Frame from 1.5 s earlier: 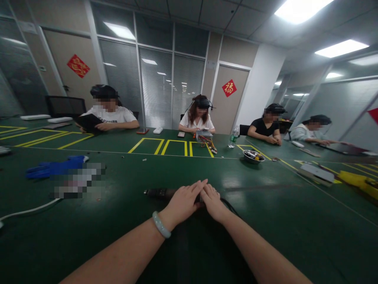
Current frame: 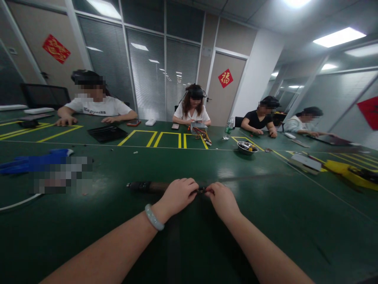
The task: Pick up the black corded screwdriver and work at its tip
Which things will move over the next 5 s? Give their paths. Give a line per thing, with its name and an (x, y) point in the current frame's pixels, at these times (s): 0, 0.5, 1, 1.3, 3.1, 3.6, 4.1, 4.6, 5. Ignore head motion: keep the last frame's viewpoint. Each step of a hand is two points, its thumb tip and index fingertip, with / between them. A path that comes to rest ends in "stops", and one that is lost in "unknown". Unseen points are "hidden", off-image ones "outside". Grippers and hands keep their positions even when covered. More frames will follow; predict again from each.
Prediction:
black corded electric screwdriver: (161, 188) (161, 187) (160, 187) (160, 187) (265, 191) (265, 191) (265, 191) (265, 191) (249, 186)
left hand: (195, 193)/(197, 192) (196, 194)/(197, 192) (196, 194)/(196, 192) (196, 193)/(196, 193) (194, 199)/(191, 179) (188, 200)/(192, 183) (188, 205)/(193, 186) (194, 199)/(191, 179) (199, 199)/(195, 174)
right hand: (209, 192)/(207, 192) (205, 193)/(205, 194) (205, 193)/(205, 193) (204, 193)/(203, 193) (263, 189)/(266, 179) (164, 220)/(163, 192) (175, 213)/(171, 191) (288, 180)/(288, 184) (266, 177)/(264, 184)

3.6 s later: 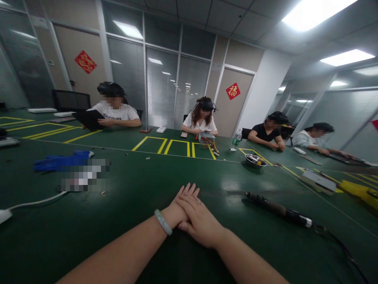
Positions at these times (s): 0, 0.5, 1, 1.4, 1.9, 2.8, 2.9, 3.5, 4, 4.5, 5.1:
black corded electric screwdriver: (278, 209) (278, 209) (278, 209) (261, 202) (193, 194) (186, 193) (187, 194) (184, 193) stops
left hand: (196, 210)/(201, 193) (197, 216)/(202, 197) (205, 210)/(201, 189) (210, 211)/(206, 185) (213, 214)/(215, 187) (209, 205)/(209, 194) (210, 209)/(213, 194) (206, 207)/(212, 199) (208, 207)/(214, 201) stops
right hand: (178, 229)/(176, 200) (187, 223)/(184, 200) (300, 199)/(301, 203) (277, 193)/(274, 201) (208, 204)/(210, 187) (233, 210)/(232, 208) (232, 212)/(232, 212) (231, 218)/(234, 217) (229, 211)/(228, 213) (223, 211)/(221, 210) (222, 208)/(221, 211)

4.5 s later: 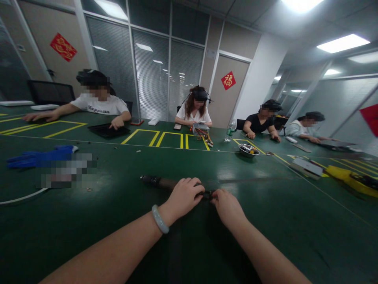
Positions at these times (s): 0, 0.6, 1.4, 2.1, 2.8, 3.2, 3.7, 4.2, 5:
black corded electric screwdriver: (171, 185) (171, 184) (171, 185) (170, 185) (171, 184) (236, 187) (274, 191) stops
left hand: (202, 195)/(203, 193) (202, 196)/(204, 192) (201, 196)/(204, 194) (201, 195)/(203, 193) (196, 197)/(207, 184) (194, 196)/(198, 174) (195, 195)/(193, 179) (189, 198)/(195, 181) (195, 197)/(195, 180)
right hand: (214, 199)/(213, 198) (213, 196)/(212, 199) (210, 198)/(210, 199) (209, 195)/(208, 196) (207, 192)/(206, 193) (269, 196)/(269, 199) (287, 202)/(289, 193) (167, 201)/(160, 189) (284, 187)/(292, 188)

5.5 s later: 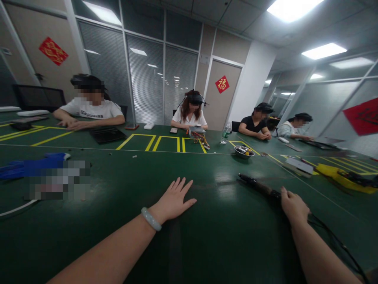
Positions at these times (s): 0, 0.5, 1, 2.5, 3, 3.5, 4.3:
black corded electric screwdriver: (266, 190) (204, 187) (169, 186) (160, 186) stops
left hand: (194, 201)/(193, 181) (202, 206)/(203, 178) (194, 194)/(195, 182) (190, 195)/(190, 194) stops
right hand: (283, 189)/(282, 194) (218, 180)/(215, 185) (211, 204)/(214, 192) (206, 199)/(201, 197) (199, 196)/(197, 196) stops

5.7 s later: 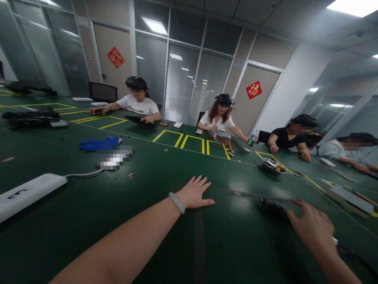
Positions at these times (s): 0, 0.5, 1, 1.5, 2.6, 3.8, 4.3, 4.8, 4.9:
black corded electric screwdriver: (295, 219) (295, 219) (295, 219) hidden (199, 186) (192, 183) stops
left hand: (213, 203)/(212, 183) (214, 207)/(222, 195) (218, 206)/(222, 192) (220, 208)/(223, 187) (207, 195)/(212, 185) (215, 199)/(221, 195) (217, 197)/(219, 195) stops
right hand: (290, 209)/(292, 203) (206, 205)/(202, 189) (289, 199)/(294, 194) unknown

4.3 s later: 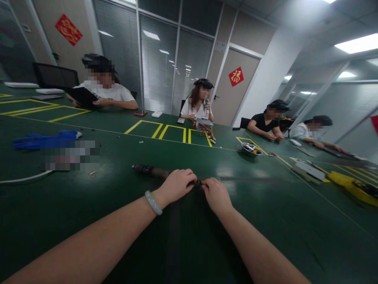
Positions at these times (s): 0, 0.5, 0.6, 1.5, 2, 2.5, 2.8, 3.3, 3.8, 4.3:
black corded electric screwdriver: (163, 174) (164, 174) (164, 173) (164, 175) (169, 176) (248, 186) stops
left hand: (194, 185)/(196, 183) (194, 185)/(195, 182) (194, 185)/(195, 182) (193, 185)/(195, 182) (190, 188)/(201, 174) (191, 187)/(195, 173) (192, 188)/(194, 175) (192, 204)/(202, 185) stops
right hand: (206, 185)/(202, 185) (203, 187)/(200, 189) (203, 187)/(200, 189) (200, 184)/(199, 184) (207, 181)/(207, 182) (276, 200)/(277, 202) (253, 189)/(253, 178) (170, 201)/(168, 183) stops

